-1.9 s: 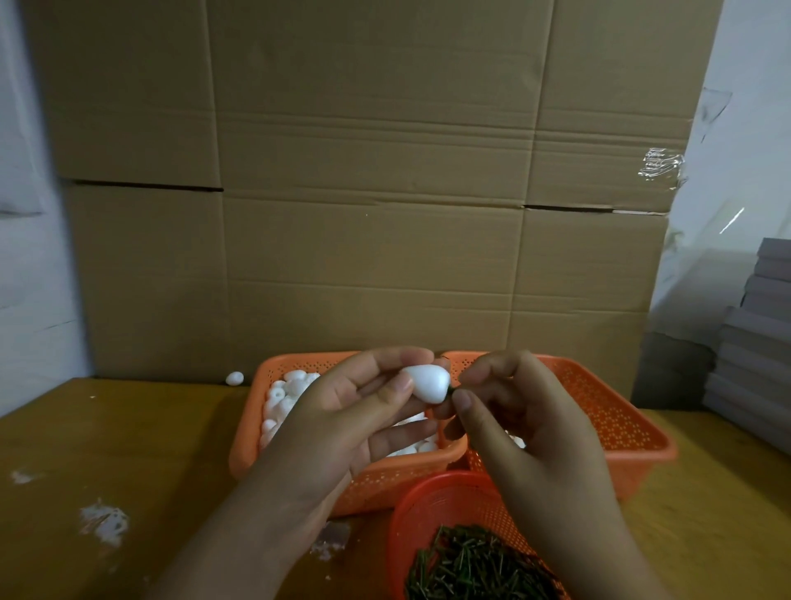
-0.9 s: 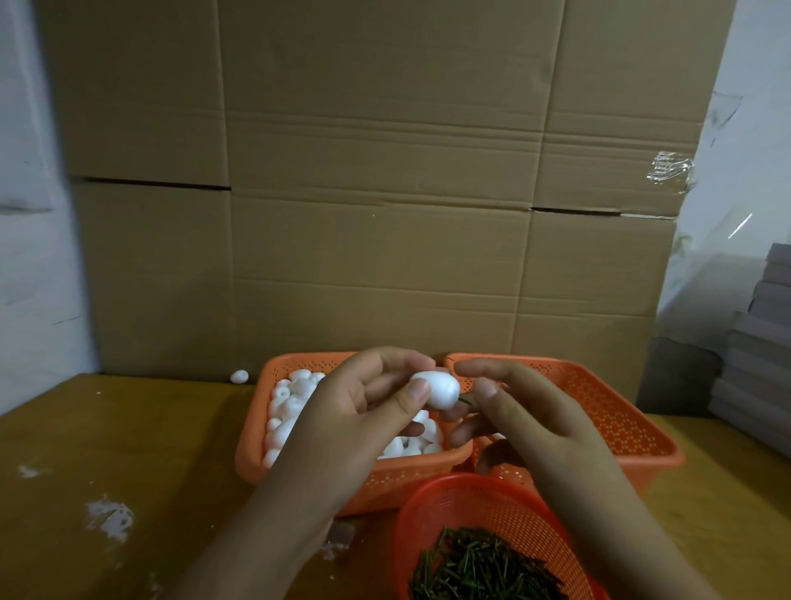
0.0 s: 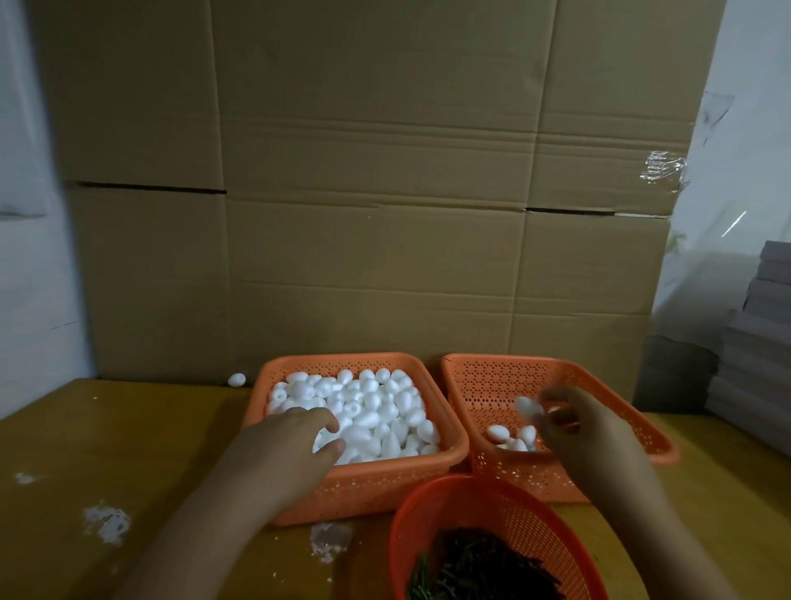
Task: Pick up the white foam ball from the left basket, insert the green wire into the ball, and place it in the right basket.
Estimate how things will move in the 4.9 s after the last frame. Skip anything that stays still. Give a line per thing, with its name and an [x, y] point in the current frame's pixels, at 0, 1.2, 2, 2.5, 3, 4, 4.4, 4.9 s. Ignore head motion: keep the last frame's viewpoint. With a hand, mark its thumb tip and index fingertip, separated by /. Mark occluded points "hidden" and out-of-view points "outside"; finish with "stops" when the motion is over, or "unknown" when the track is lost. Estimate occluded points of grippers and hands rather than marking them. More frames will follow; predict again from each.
white foam ball: [529, 408] [500, 424] stops
white foam ball: hidden hidden [359, 344] [377, 338] [388, 352] [399, 362] [376, 360] [403, 355]
left hand: [347, 434]/[343, 422] [351, 432]/[335, 453] [346, 318]/[379, 325] [392, 377]/[390, 298] [414, 361]/[443, 302] [434, 367]/[436, 345] [429, 364]/[439, 335] [389, 344]/[436, 337]
right hand: [521, 407]/[531, 389] [435, 544]/[425, 525] [417, 576]/[413, 563] [424, 569]/[416, 541] [416, 579]/[412, 559] [412, 573]/[407, 553] [411, 571]/[405, 549] [411, 571]/[407, 545]

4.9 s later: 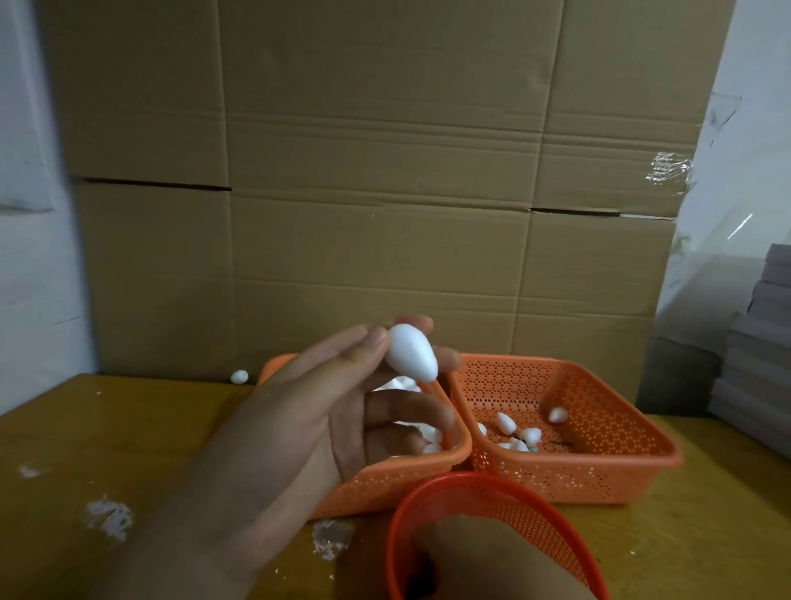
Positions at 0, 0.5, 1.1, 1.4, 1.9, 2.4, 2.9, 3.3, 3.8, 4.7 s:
white foam ball: [410, 353] [390, 337] [381, 375] [396, 367] [388, 366] [391, 364] [416, 376] [419, 377] [419, 373] [424, 380]
short green wire: hidden hidden hidden hidden hidden [464, 398] [457, 382] [456, 384] [465, 377] [463, 387]
left hand: [396, 342]/[444, 335] [401, 369]/[400, 319] [440, 376]/[413, 384] [398, 345]/[433, 351] [412, 384]/[414, 335] [409, 385]/[418, 345] [436, 404]/[440, 359] [440, 404]/[441, 363] [438, 400]/[443, 357] [454, 404]/[450, 365]
right hand: [413, 570]/[409, 544] [413, 568]/[407, 543] [408, 579]/[409, 560] [411, 561]/[401, 518] [400, 541]/[387, 510] [471, 415]/[469, 408] [476, 400]/[461, 380] [470, 402]/[457, 380] [481, 398]/[464, 379] [462, 410]/[446, 384]

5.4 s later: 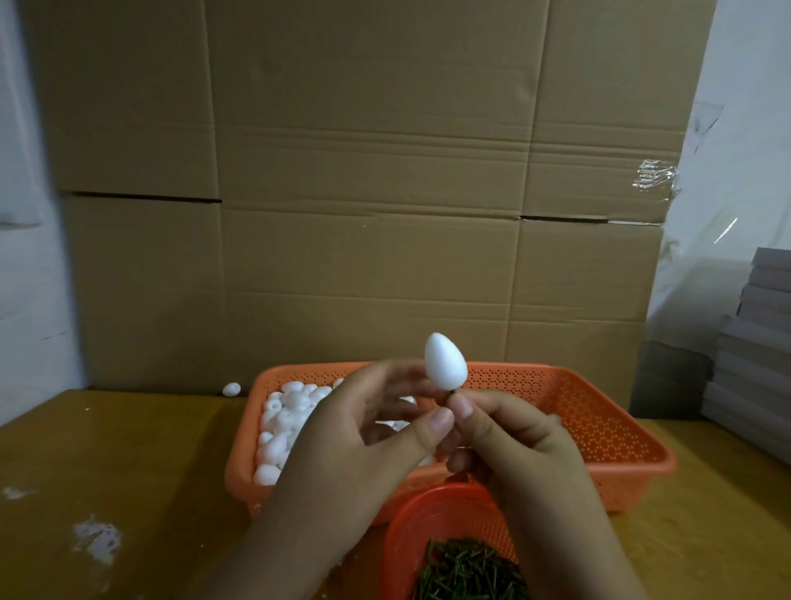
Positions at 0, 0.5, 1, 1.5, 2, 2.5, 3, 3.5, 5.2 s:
white foam ball: [445, 361] [437, 366] [446, 371] [464, 390] [461, 401] [457, 403] [481, 379] hidden hidden
short green wire: [450, 395] [440, 398] [439, 403] [450, 418] [447, 427] [455, 417] [463, 406] hidden hidden
left hand: [462, 415]/[453, 370] [436, 409]/[454, 398] [433, 403]/[459, 400] [452, 419]/[475, 439] [459, 427]/[465, 437] [457, 432]/[461, 436] [429, 420]/[436, 391] [388, 400]/[404, 390] [343, 407]/[365, 421]
right hand: [458, 414]/[427, 412] [450, 414]/[411, 427] [431, 413]/[423, 452] [479, 392]/[455, 373] [465, 411]/[452, 399] [465, 413]/[449, 397] [486, 394]/[478, 371] [519, 435]/[514, 397] [400, 504]/[384, 487]

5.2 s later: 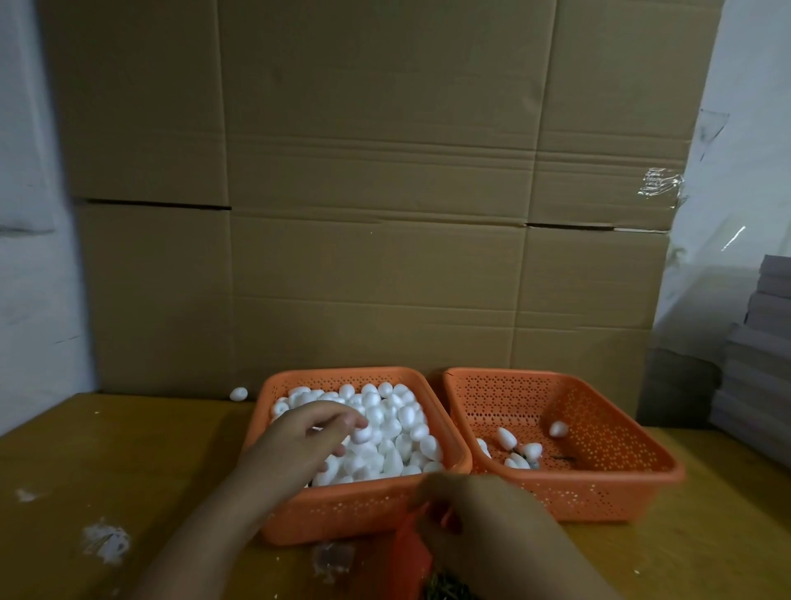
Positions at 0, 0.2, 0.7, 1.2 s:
white foam ball: [361, 433] [420, 441] [487, 428] [490, 403]
left hand: [351, 412]/[373, 427] [397, 408]/[419, 433] [412, 403]/[441, 400] [411, 393]/[443, 395]
right hand: [408, 510]/[392, 494] [413, 464]/[421, 406] [499, 385]/[445, 399] [501, 390]/[450, 386]

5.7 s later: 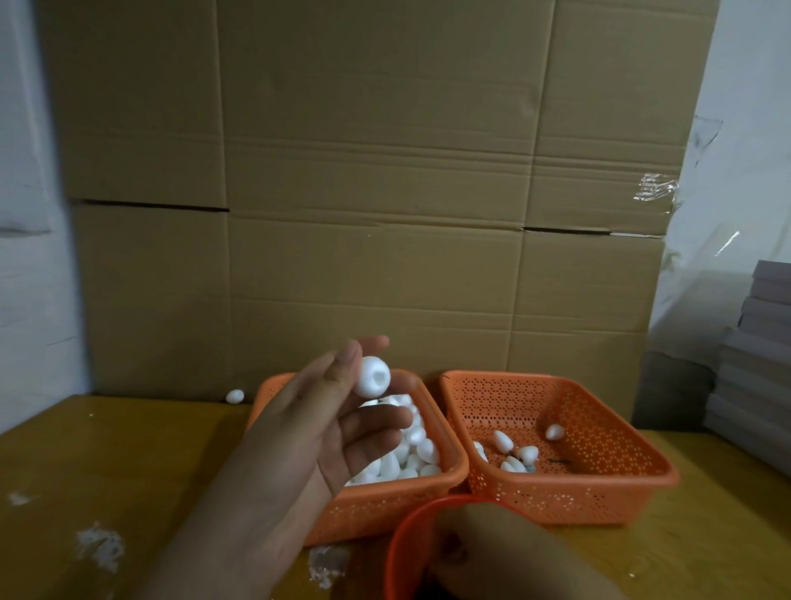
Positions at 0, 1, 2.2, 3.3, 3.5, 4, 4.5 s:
white foam ball: hidden [423, 401] [439, 395] [463, 408] [464, 409] [465, 407] [529, 396]
short green wire: hidden [467, 400] [456, 422] hidden hidden hidden hidden

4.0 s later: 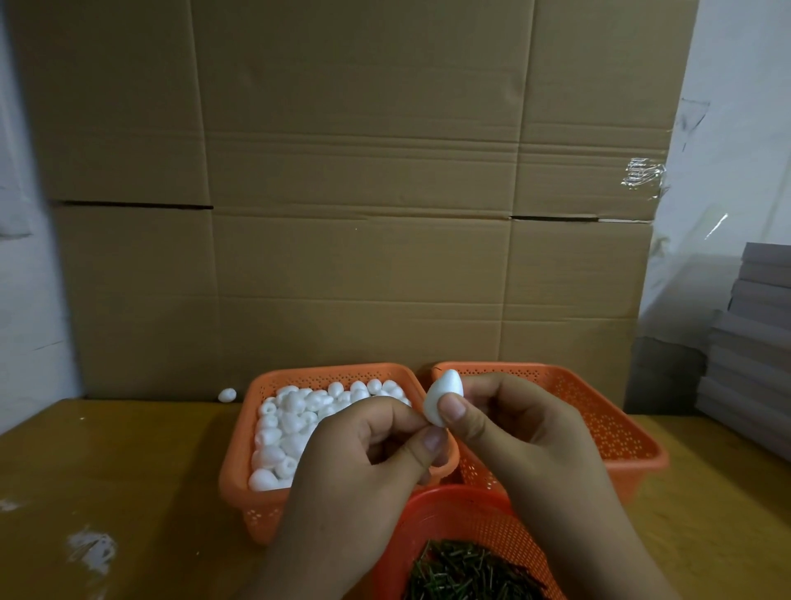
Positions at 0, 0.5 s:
white foam ball: [444, 397] [514, 384]
left hand: [447, 434]/[452, 443] [375, 389]/[397, 387]
right hand: [447, 409]/[434, 401] [507, 381]/[513, 374]

